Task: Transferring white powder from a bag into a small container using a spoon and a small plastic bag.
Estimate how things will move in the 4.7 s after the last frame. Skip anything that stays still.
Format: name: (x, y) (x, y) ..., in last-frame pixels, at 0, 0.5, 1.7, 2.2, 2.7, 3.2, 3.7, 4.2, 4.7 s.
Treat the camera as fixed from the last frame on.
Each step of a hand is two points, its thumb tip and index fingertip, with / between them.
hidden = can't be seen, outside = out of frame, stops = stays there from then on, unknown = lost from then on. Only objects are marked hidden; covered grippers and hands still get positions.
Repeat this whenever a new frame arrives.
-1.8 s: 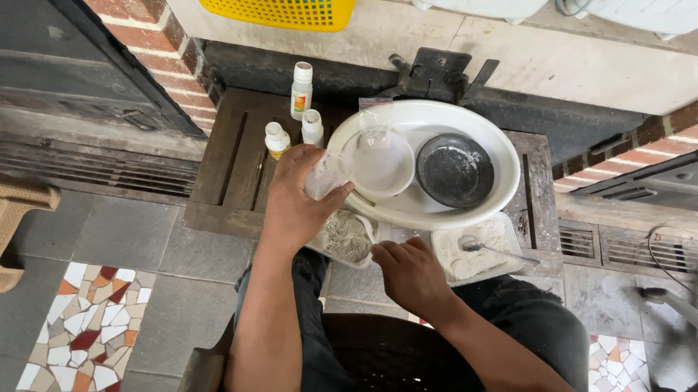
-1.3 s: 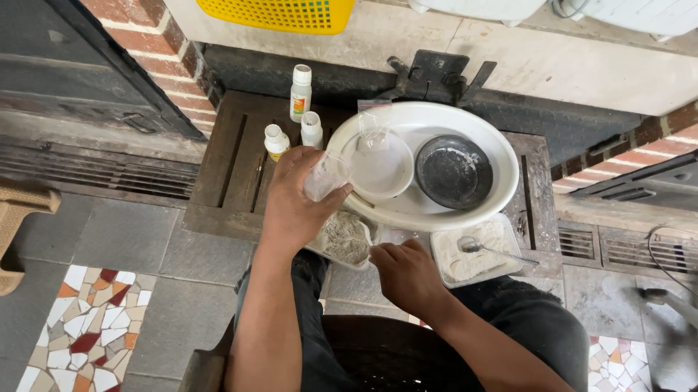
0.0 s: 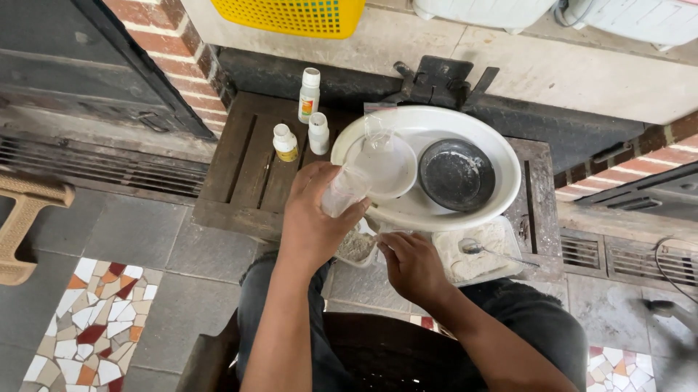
small clear zip bag with powder: (345, 192) (323, 196) (336, 212) (325, 203) (319, 197) (321, 199) (322, 200) (342, 206) (341, 188)
white plastic spoon: (375, 235) (374, 234) (412, 218) (399, 227) (364, 240) (377, 227) (371, 229) (389, 224) (415, 225)
left hand: (366, 203)/(342, 169) (344, 205)/(324, 173) (350, 225)/(339, 189) (345, 216)/(334, 185) (338, 208)/(316, 177) (338, 208)/(319, 177) (338, 211)/(321, 178) (355, 218)/(341, 184) (359, 197)/(342, 164)
right hand: (379, 243)/(377, 240) (380, 239)/(376, 236) (451, 222)/(434, 215) (432, 246)/(420, 240) (377, 248)/(363, 246) (387, 240)/(380, 235) (379, 235)/(375, 233) (403, 227)/(392, 223) (446, 219)/(432, 219)

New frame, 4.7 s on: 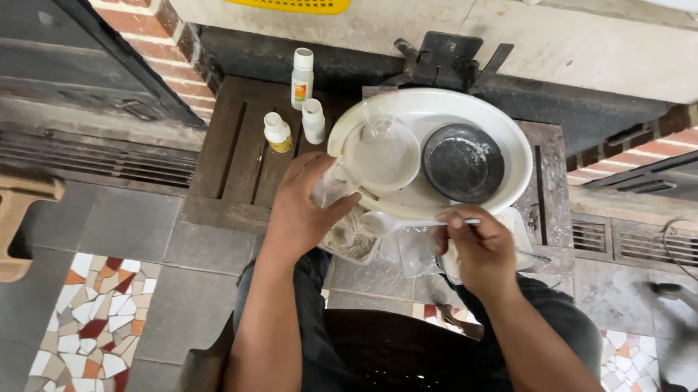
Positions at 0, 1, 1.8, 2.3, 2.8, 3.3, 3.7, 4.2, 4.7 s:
small clear zip bag with powder: (335, 185) (333, 196) (330, 188) (319, 181) (349, 205) (324, 184) (325, 184) (324, 184) (329, 191)
white plastic spoon: (417, 223) (412, 220) (370, 224) (386, 221) (408, 215) (393, 226) (377, 225) (379, 224) (425, 212)
left hand: (355, 194)/(336, 158) (354, 210)/(352, 175) (347, 206)/(331, 164) (334, 194)/(317, 160) (366, 223)/(358, 179) (344, 194)/(324, 165) (344, 194)/(325, 161) (342, 194)/(323, 160) (345, 205)/(331, 169)
right hand: (451, 216)/(435, 216) (449, 240)/(433, 236) (376, 229)/(374, 228) (412, 221)/(399, 219) (433, 221)/(417, 215) (404, 236)/(397, 230) (382, 231)/(380, 230) (389, 229)/(382, 227) (465, 217)/(448, 212)

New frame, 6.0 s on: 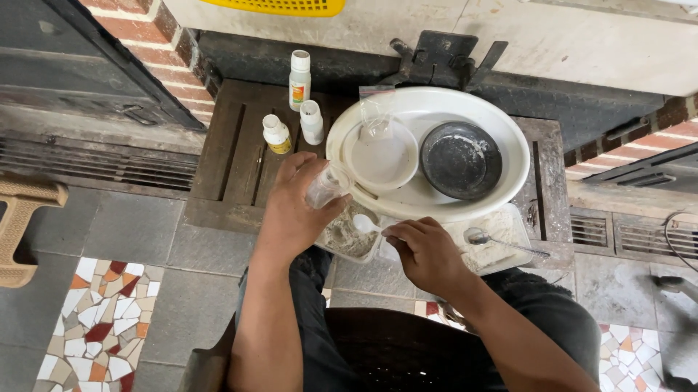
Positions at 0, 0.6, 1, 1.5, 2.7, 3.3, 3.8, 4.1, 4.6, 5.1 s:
small clear zip bag with powder: (327, 186) (328, 187) (328, 187) (334, 196) (306, 171) (307, 171) (311, 173) (313, 174) (312, 172) (302, 166)
white plastic spoon: (381, 230) (378, 226) (383, 225) (424, 218) (358, 231) (362, 227) (355, 235) (351, 239) (351, 235) (331, 209)
left hand: (342, 198)/(327, 165) (343, 201)/(328, 167) (341, 201)/(328, 165) (352, 209)/(340, 172) (330, 186)/(314, 148) (334, 185)/(314, 147) (334, 187)/(314, 151) (335, 188)/(315, 150) (333, 185)/(313, 150) (323, 179)/(298, 145)
right hand: (388, 237)/(386, 235) (384, 232)/(382, 230) (395, 226)/(392, 225) (464, 215)/(447, 217) (365, 248)/(366, 252) (373, 243)/(367, 244) (368, 251)/(362, 251) (363, 255)/(359, 255) (361, 253)/(360, 253) (344, 218)/(335, 223)

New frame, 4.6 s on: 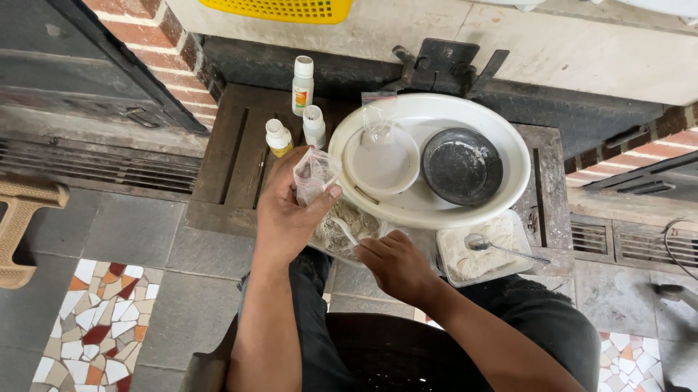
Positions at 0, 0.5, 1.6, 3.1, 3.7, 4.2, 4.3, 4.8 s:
small clear zip bag with powder: (315, 175) (306, 170) (302, 171) (309, 171) (308, 170) (310, 172) stops
white plastic spoon: (352, 238) (333, 213) (347, 219) (378, 242) (368, 245) (374, 239) (377, 240) (381, 236)
left hand: (337, 189)/(317, 154) (326, 183)/(302, 149) (330, 180)/(309, 151) (333, 182)/(309, 147) stops
right hand: (362, 257)/(361, 257) (346, 222)/(337, 227) (356, 232)/(350, 233) (382, 258)/(376, 257) (375, 262)/(370, 264) (376, 255)/(374, 250) (380, 252)/(377, 248) (387, 244)/(384, 241)

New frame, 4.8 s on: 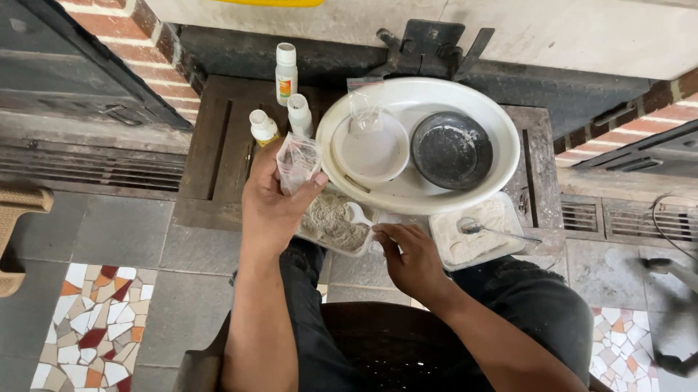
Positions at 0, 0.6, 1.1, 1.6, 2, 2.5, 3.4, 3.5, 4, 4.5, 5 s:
small clear zip bag with powder: (299, 163) (305, 170) (335, 194) (337, 201) (303, 170) (310, 173) (309, 169) (307, 170) (338, 192) (310, 171) (306, 170)
white plastic spoon: (371, 225) (405, 218) (419, 208) (393, 218) (362, 217) (364, 217) (375, 212) (387, 212) (419, 194) (411, 207) (352, 222)
left hand: (321, 174)/(292, 135) (330, 183)/(311, 144) (356, 218)/(345, 172) (362, 216)/(350, 171) (325, 178)/(298, 146) (337, 184)/(307, 148) (332, 180)/(305, 146) (332, 179)/(305, 147) (360, 206)/(347, 163) (335, 182)/(316, 149) (334, 178)/(307, 148)
right hand: (377, 233)/(374, 229) (444, 236)/(430, 226) (462, 221)/(446, 214) (429, 237)/(408, 234) (378, 223)/(371, 217) (377, 220)/(371, 220) (398, 212)/(387, 212) (413, 209)/(399, 209) (462, 196)/(441, 198) (451, 223)/(429, 220) (364, 228)/(357, 222)

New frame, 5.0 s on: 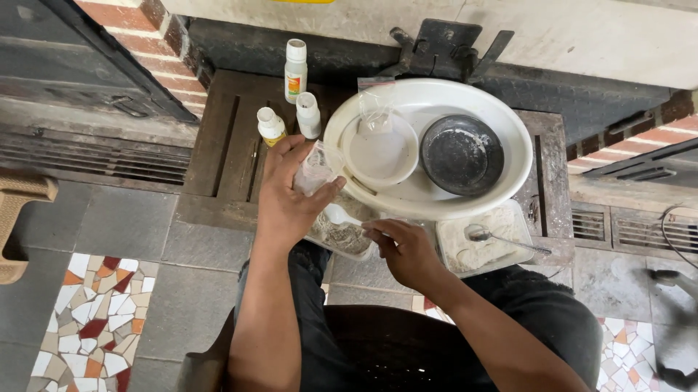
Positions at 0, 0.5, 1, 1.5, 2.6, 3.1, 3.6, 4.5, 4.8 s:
small clear zip bag with powder: (315, 171) (321, 172) (321, 174) (332, 188) (346, 208) (320, 187) stops
white plastic spoon: (359, 224) (376, 221) (376, 218) (373, 224) (384, 226) (372, 233) (364, 233) (378, 226) (378, 223)
left hand: (343, 181)/(316, 148) (349, 184)/(321, 150) (347, 187)/(323, 151) (357, 200)/(333, 160) (364, 226)/(359, 184) (336, 199)/(324, 166) (338, 202)/(325, 166) stops
right hand: (371, 231)/(365, 225) (389, 227)/(383, 225) (389, 227)/(384, 224) (379, 226)/(376, 224) (405, 244)/(398, 246) (388, 241)/(382, 236) (377, 243)/(372, 239) (387, 234)/(383, 231) (392, 230)/(386, 227)

